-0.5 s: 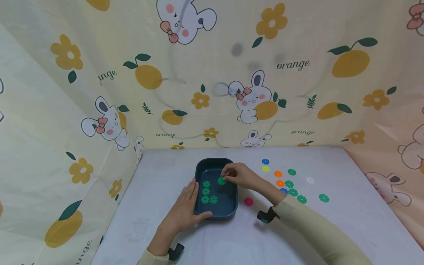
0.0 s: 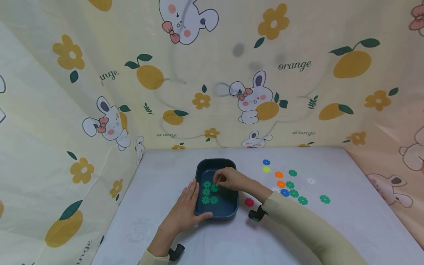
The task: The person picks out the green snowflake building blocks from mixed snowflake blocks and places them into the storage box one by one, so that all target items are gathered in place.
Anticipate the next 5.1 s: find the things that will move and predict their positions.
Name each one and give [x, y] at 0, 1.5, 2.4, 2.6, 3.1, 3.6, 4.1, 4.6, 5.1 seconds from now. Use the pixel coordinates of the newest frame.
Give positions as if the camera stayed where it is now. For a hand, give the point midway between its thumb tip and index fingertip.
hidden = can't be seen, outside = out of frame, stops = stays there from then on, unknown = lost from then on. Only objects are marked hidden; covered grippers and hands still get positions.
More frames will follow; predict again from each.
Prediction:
green snowflake block: [293, 173] [293, 173] [293, 173] [293, 173] [293, 173] [293, 172] [292, 172] [290, 172] [277, 169]
right hand: [219, 185] [218, 185] [249, 172] [261, 172] [286, 171] [297, 172] [298, 174] [295, 172] [283, 168]

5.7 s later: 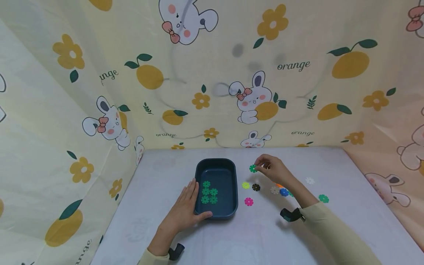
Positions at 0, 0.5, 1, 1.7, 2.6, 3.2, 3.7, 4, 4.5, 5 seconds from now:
green snowflake block: [253, 169] [236, 171] [223, 176] [215, 181] [214, 184] stops
right hand: [259, 167] [242, 170] [228, 175] [220, 178] [218, 180] [219, 176] [238, 171] [253, 172] [276, 173] [292, 181]

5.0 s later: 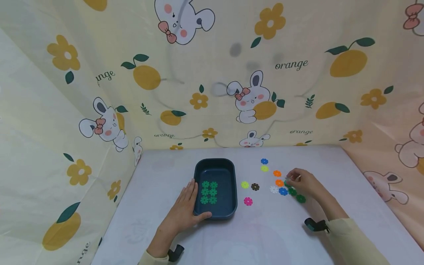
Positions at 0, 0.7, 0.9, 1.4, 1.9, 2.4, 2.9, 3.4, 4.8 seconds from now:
green snowflake block: [288, 183] [288, 183] [288, 182] [288, 182] [288, 181] [281, 178] [261, 174] [243, 178] [220, 195]
right hand: [291, 180] [293, 183] [293, 183] [291, 182] [292, 182] [284, 176] [266, 173] [247, 176] [223, 192]

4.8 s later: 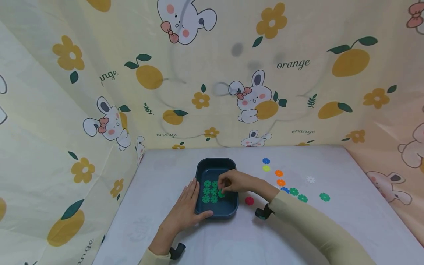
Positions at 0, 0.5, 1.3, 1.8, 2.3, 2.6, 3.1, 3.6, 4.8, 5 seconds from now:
right hand: [224, 191] [225, 195] [224, 195] [224, 193] [237, 184] [251, 182] [276, 183] [291, 187] [299, 189] [297, 186]

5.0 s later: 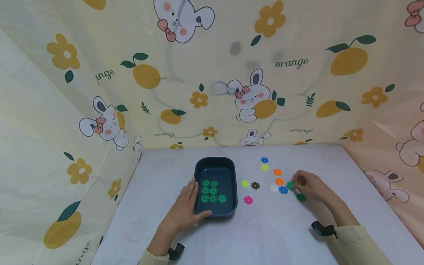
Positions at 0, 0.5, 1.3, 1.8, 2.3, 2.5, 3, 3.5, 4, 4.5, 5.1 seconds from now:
green snowflake block: [290, 185] [279, 178] [253, 176] [235, 178] [224, 181] [221, 184] [220, 189] stops
right hand: [296, 185] [284, 177] [257, 174] [240, 176] [229, 179] [226, 181] [224, 185] [224, 185] [225, 186] [224, 185] [232, 176]

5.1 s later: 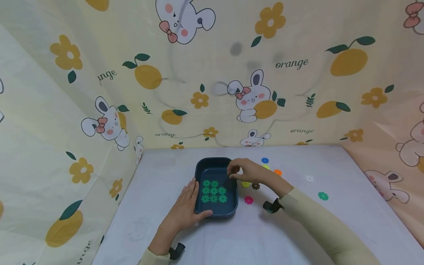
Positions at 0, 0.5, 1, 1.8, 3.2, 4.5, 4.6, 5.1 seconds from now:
green snowflake block: [302, 196] [302, 196] [302, 196] [301, 197] [270, 178] [222, 178] [221, 179] [221, 182]
right hand: [233, 176] [258, 177] [286, 187] [305, 198] [276, 177] [226, 175] [225, 176] [225, 179]

